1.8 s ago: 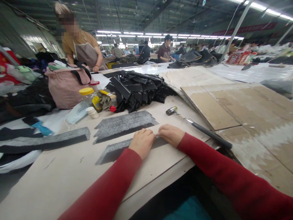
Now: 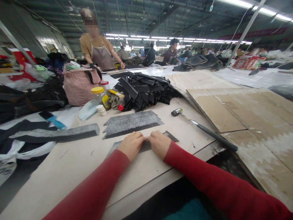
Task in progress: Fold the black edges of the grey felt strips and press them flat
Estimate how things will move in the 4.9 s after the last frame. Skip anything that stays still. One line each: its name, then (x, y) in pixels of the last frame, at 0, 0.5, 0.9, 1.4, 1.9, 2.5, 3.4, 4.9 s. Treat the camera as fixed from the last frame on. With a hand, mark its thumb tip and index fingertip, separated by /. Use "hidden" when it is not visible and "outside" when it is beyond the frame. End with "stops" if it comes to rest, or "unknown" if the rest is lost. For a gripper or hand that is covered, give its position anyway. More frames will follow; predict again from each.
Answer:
grey felt strip with folded black edges: (146, 146) (140, 147) (136, 148) (130, 150) (126, 151) (150, 143) (154, 174) (155, 172)
left hand: (144, 142)/(148, 141) (133, 144)/(138, 141) (131, 145)/(136, 143) (122, 148)/(128, 144) (118, 150)/(124, 144) (118, 150)/(123, 149) (128, 149)/(130, 134) (121, 144)/(126, 145)
right hand: (151, 142)/(150, 143) (146, 143)/(145, 141) (138, 147)/(141, 146) (136, 146)/(130, 144) (129, 148)/(131, 150) (128, 149)/(127, 150) (136, 147)/(135, 142) (132, 142)/(129, 142)

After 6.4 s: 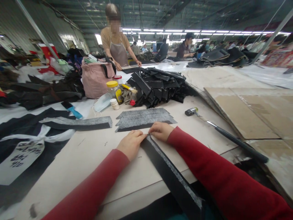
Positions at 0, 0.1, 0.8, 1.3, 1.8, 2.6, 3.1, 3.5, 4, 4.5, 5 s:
grey felt strip with folded black edges: (169, 171) (170, 171) (171, 172) (170, 173) (172, 167) (170, 166) (149, 148) (141, 136) (128, 167) (145, 153) (149, 162)
left hand: (142, 140)/(148, 136) (141, 140)/(149, 136) (142, 140)/(149, 137) (143, 138)/(145, 137) (144, 139)/(144, 137) (145, 135)/(145, 139) (125, 124)/(125, 126) (115, 119)/(115, 122) (145, 134)/(154, 143) (148, 136)/(147, 130) (146, 135)/(145, 137)
right hand: (154, 133)/(149, 134) (155, 133)/(150, 134) (153, 140)/(150, 140) (149, 141)/(150, 140) (150, 140)/(148, 137) (147, 140)/(150, 143) (150, 140)/(154, 142) (157, 134)/(158, 135) (156, 134)/(150, 134) (147, 138)/(148, 139) (145, 146)/(152, 149)

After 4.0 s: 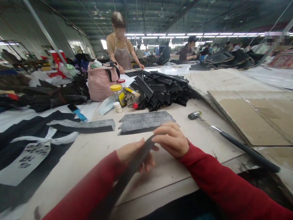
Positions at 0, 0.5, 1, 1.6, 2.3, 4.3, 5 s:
grey felt strip with folded black edges: (129, 173) (147, 158) (151, 167) (149, 166) (152, 174) (147, 93) (147, 93)
left hand: (147, 139)/(156, 148) (150, 140)/(149, 134) (148, 139)/(147, 141) (140, 133)/(140, 130) (150, 143)/(151, 142) (156, 144)/(154, 150) (166, 131)/(165, 130)
right hand: (158, 139)/(152, 138) (148, 143)/(150, 144) (147, 150)/(153, 154) (147, 155)/(154, 158) (151, 142)/(151, 140) (193, 97)/(190, 98) (172, 120)/(171, 124)

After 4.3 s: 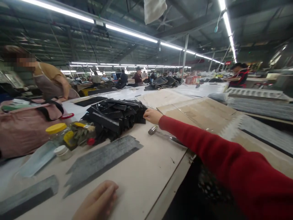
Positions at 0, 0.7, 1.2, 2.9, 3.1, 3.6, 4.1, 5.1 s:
grey felt strip with folded black edges: (104, 122) (104, 122) (104, 122) (104, 122) (104, 122) (104, 122) (99, 126) outside
grey felt strip with black edge: hidden (100, 168) (101, 170) (111, 151) (106, 159) (96, 177) (76, 210) (86, 206)
left hand: (116, 185)/(118, 192) (129, 159)/(129, 158) (128, 161)/(131, 161) (106, 158)/(107, 161) unknown
right hand: (144, 118)/(143, 119) (133, 145)/(135, 148) (135, 142)/(136, 146) (128, 161)/(129, 161) (128, 161)/(130, 161) (125, 155)/(125, 154) (110, 132)/(108, 122) (114, 162)/(111, 163)

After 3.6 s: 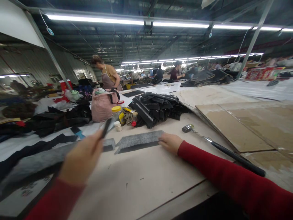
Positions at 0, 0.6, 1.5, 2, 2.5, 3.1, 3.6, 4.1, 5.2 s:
grey felt strip with folded black edges: (143, 112) (142, 112) (126, 194) (126, 191) (123, 190) (123, 190) (123, 190) (123, 190) (130, 203)
grey felt strip with black edge: (138, 148) (127, 163) (134, 165) stops
small white chalk piece: hidden hidden hidden hidden hidden hidden hidden (133, 128) (119, 193)
right hand: (160, 141)/(160, 140) (149, 118)/(148, 110) (153, 142)/(150, 141) (134, 126)/(136, 126) (131, 127)/(133, 125) (131, 128)/(132, 128) (131, 129)/(131, 129) (136, 128)/(136, 129) (123, 194)/(126, 197)

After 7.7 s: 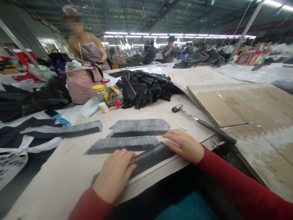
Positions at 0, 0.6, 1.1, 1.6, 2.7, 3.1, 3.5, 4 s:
grey felt strip with folded black edges: (143, 161) (143, 161) (145, 169) (137, 116) (126, 88) stops
grey felt strip with black edge: (123, 144) (123, 144) (123, 144) (123, 144) (120, 150) (128, 150) (137, 148) (137, 148)
stack of grey felt strips: (140, 127) (140, 127) (140, 127) (140, 127) (134, 126) (132, 123) stops
left hand: (133, 163)/(135, 158) (133, 162)/(134, 163) (139, 170)/(141, 170) (119, 160)/(127, 148) (142, 152)/(145, 150) (149, 156)/(154, 152) (118, 142)/(123, 138) (93, 132)/(98, 131)
right hand: (168, 142)/(163, 137) (169, 153)/(165, 150) (168, 159)/(164, 160) (166, 109)/(164, 114) (150, 129)/(150, 130) (148, 121)/(147, 122) (154, 116)/(152, 116) (151, 117)/(149, 118)

